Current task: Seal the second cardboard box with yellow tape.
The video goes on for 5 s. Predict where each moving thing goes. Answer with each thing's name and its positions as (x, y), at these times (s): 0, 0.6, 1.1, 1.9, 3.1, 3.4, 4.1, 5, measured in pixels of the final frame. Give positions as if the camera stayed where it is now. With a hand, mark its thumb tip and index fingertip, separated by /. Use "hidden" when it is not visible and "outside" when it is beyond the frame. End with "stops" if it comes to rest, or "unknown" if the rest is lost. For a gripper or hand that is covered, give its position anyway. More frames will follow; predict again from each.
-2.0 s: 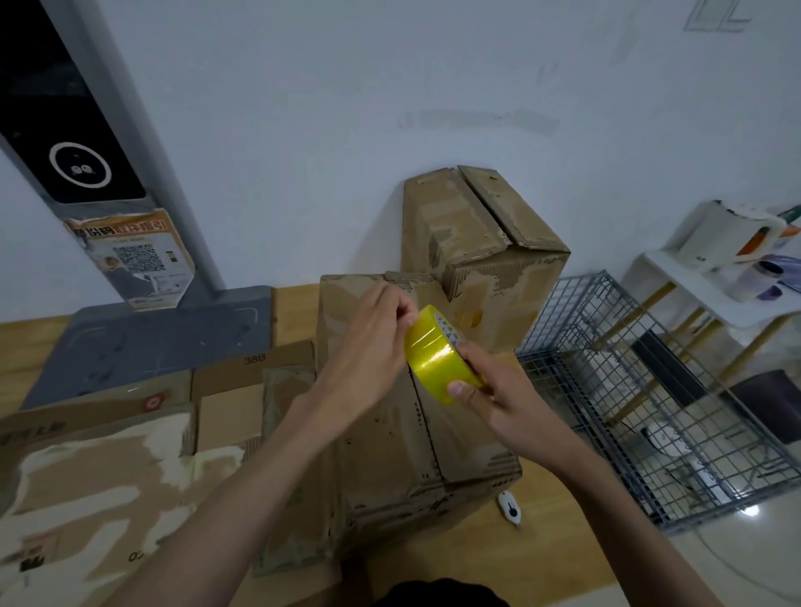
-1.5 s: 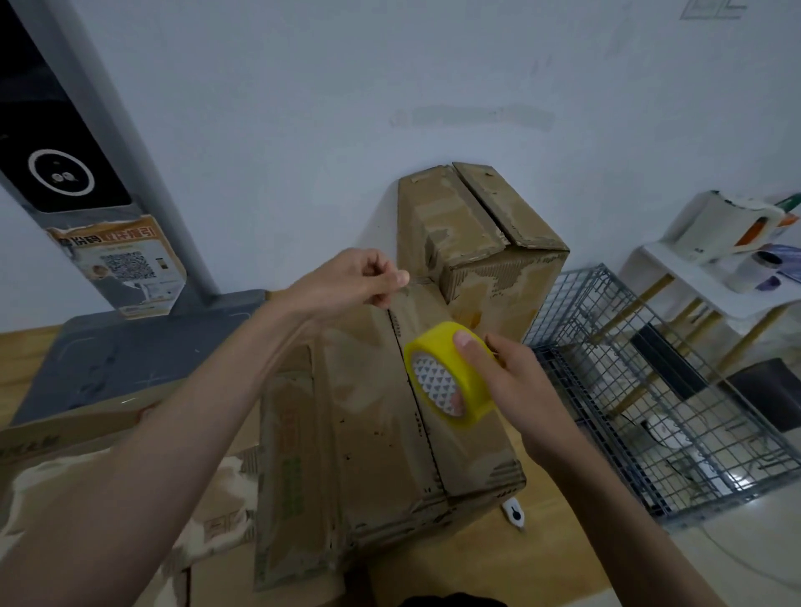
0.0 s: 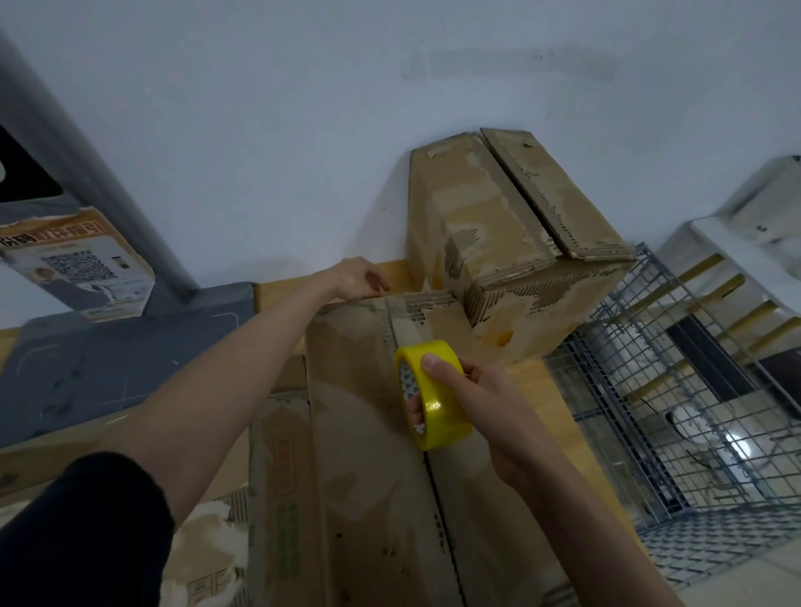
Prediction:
yellow tape roll: (433, 394) (437, 411) outside outside outside outside outside outside
left hand: (381, 295)/(385, 291) (393, 294)/(388, 292) (394, 295)/(386, 291) (384, 355)/(404, 318) (425, 529)/(454, 456) (430, 580)/(466, 503) outside/(481, 575) outside/(494, 602)
right hand: (429, 359)/(419, 384) (439, 390)/(425, 398) outside outside outside outside outside outside

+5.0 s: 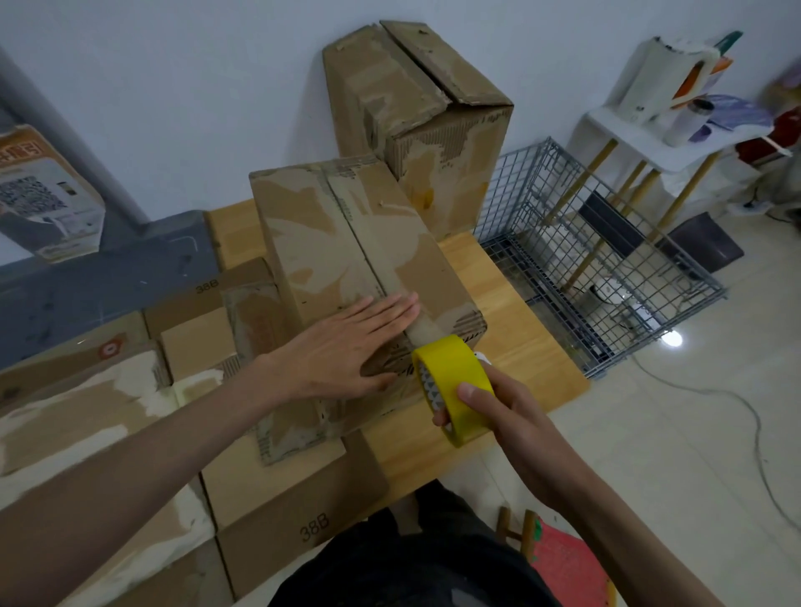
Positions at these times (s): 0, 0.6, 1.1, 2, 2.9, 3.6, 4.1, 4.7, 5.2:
yellow tape roll: (452, 389) (443, 405) (433, 417) (444, 383) (449, 400) (450, 396) (471, 396) (537, 361) (534, 360)
small white box cutter: (482, 359) (482, 359) (482, 359) (480, 356) (443, 352) (476, 340) (504, 366) (548, 344) hidden
left hand: (401, 373)/(416, 302) (401, 360)/(423, 319) (398, 349)/(420, 306) (409, 359)/(402, 327) (445, 395)/(451, 403) (443, 391)/(453, 404) (463, 395)/(468, 400) (533, 358)/(512, 320) (525, 362)/(513, 344)
right hand: (458, 380)/(438, 369) (449, 398)/(432, 392) (436, 411)/(422, 407) (474, 354)/(478, 351) (435, 362)/(425, 353) (473, 347)/(467, 345) (497, 371)/(495, 358) (536, 379)/(551, 373) (535, 375)/(543, 374)

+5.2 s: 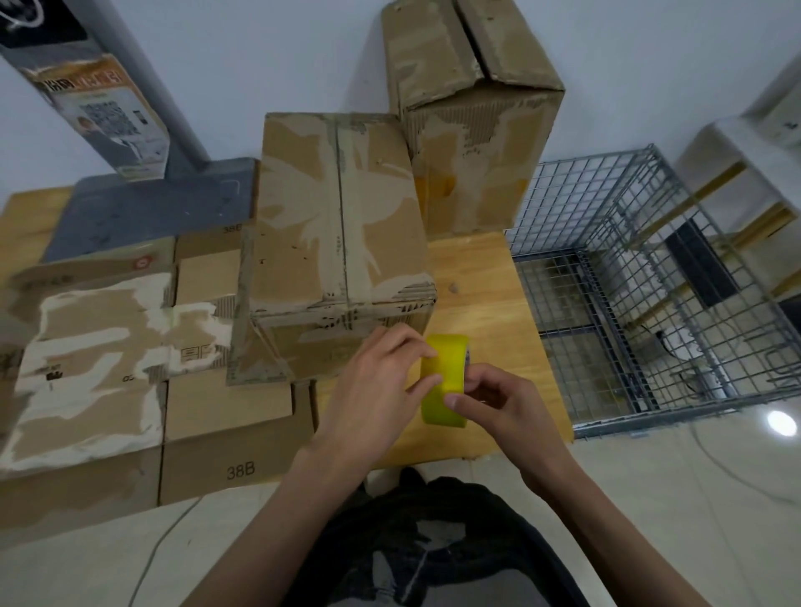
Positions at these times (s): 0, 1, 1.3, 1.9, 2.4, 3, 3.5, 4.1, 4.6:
yellow tape roll: (444, 380) (435, 368) (429, 368) (430, 364) (426, 354) (427, 358) (426, 370) (427, 366) (425, 374)
left hand: (438, 380)/(432, 357) (418, 358)/(422, 329) (412, 358)/(417, 326) (414, 354)/(408, 340) (406, 339)/(404, 328) (404, 344)/(402, 327) (400, 347)/(396, 346) (397, 343)/(400, 330) (391, 349)/(391, 352)
right hand: (444, 398)/(456, 400) (430, 378)/(436, 376) (423, 376)/(430, 375) (423, 375)/(434, 381) (422, 363)/(423, 358) (419, 368)/(429, 373) (418, 380)/(434, 387) (420, 373)/(427, 377) (416, 387)/(436, 399)

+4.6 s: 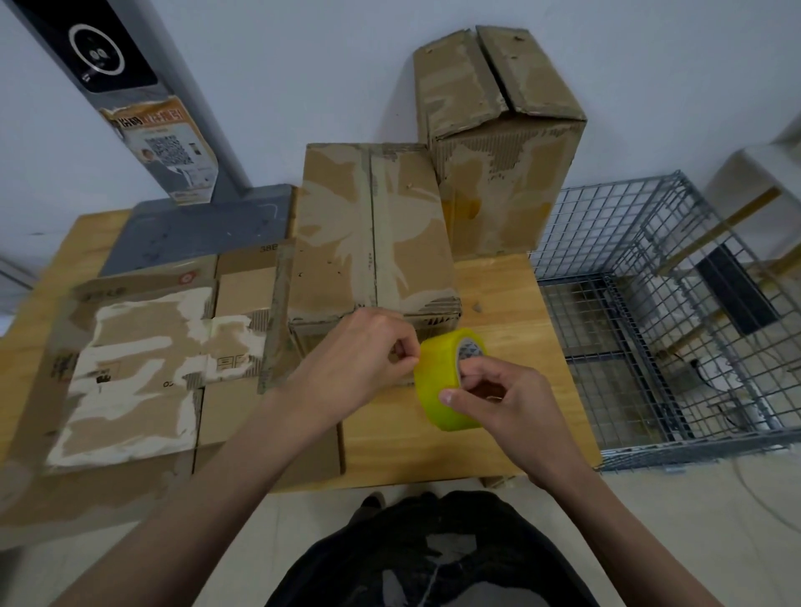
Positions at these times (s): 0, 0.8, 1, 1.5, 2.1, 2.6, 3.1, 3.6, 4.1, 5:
yellow tape roll: (451, 379) (444, 383) (446, 380) (440, 370) (434, 363) (436, 349) (432, 351) stops
left hand: (418, 357)/(418, 360) (411, 381)/(406, 372) (434, 350)/(439, 337) (448, 349)/(439, 334) (434, 345)/(427, 332) (435, 326)/(431, 320) (435, 328)/(430, 319) (430, 327)/(425, 320) (424, 326)/(412, 340) (427, 316)/(426, 312)
right hand: (442, 392)/(461, 403) (435, 399)/(464, 409) (439, 390)/(464, 399) (431, 370)/(439, 381) (428, 376)/(423, 372) (431, 357)/(426, 349) (428, 359)/(423, 355) (424, 360)/(416, 353) (422, 357)/(413, 343) (427, 360)/(444, 371)

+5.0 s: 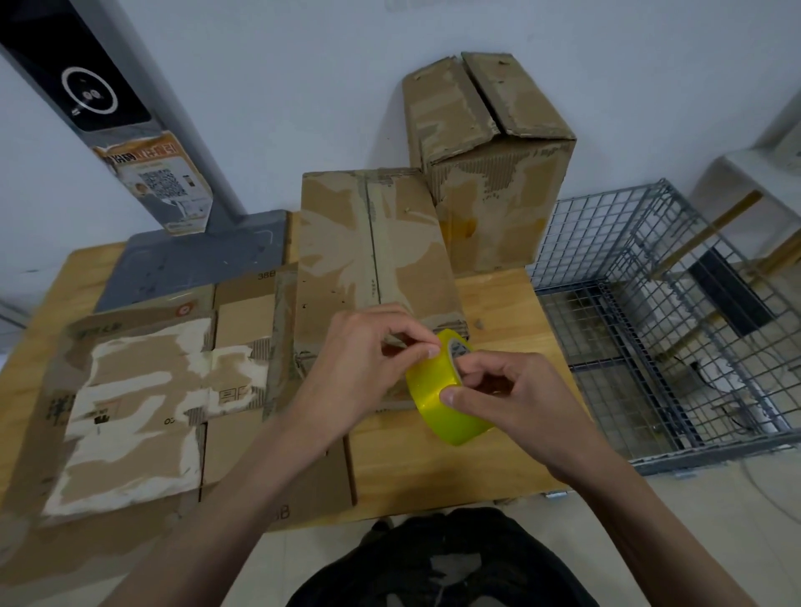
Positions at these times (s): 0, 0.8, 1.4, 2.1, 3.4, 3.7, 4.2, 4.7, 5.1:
yellow tape roll: (448, 387) (460, 394) (486, 398) (497, 404) (429, 328) (413, 318) (382, 325) (393, 329) (414, 318)
left hand: (440, 348)/(439, 343) (431, 357)/(421, 356) (440, 360)/(427, 341) (443, 357)/(439, 354) (324, 327)/(322, 333) (285, 335)/(282, 341) (301, 342)/(277, 358) (319, 354)/(315, 334) (366, 386)/(328, 330)
right hand: (443, 393)/(460, 403) (459, 384)/(460, 367) (470, 389)/(477, 378) (485, 381)/(489, 378) (390, 318)/(423, 328) (360, 314)/(415, 309) (352, 325)/(395, 308) (361, 361)/(391, 324) (392, 340)/(426, 317)

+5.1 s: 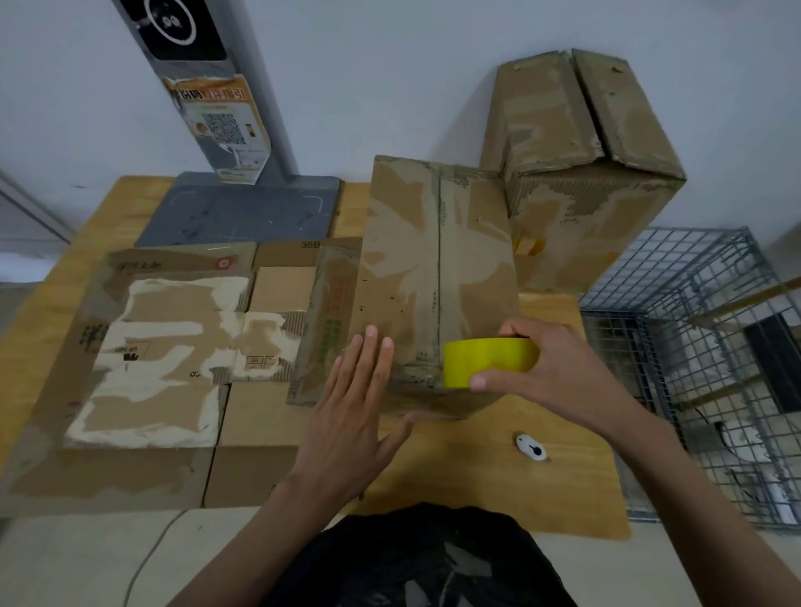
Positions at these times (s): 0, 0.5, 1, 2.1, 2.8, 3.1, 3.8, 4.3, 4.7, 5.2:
yellow tape roll: (489, 363) (524, 364) (567, 382) (551, 379) (560, 382) (539, 385) (566, 385) (552, 383) (560, 379) (559, 378)
small white box cutter: (531, 447) (531, 447) (531, 447) (531, 447) (531, 447) (531, 447) (544, 442) (588, 408) (565, 384) (556, 391)
left hand: (412, 409)/(384, 341) (405, 414)/(378, 343) (410, 415)/(384, 343) (473, 333)/(469, 280) (539, 365)/(545, 331) (539, 365)/(547, 328) (575, 364)/(558, 346) (551, 368)/(559, 369) stops
right hand: (466, 386)/(498, 361) (536, 379)/(524, 330) (582, 387)/(549, 351) (550, 382)/(533, 347) (583, 388)/(566, 359) (556, 388)/(545, 361) (544, 440)/(548, 435) (579, 400)/(589, 398) (556, 376)/(566, 373) (545, 388)/(548, 380)

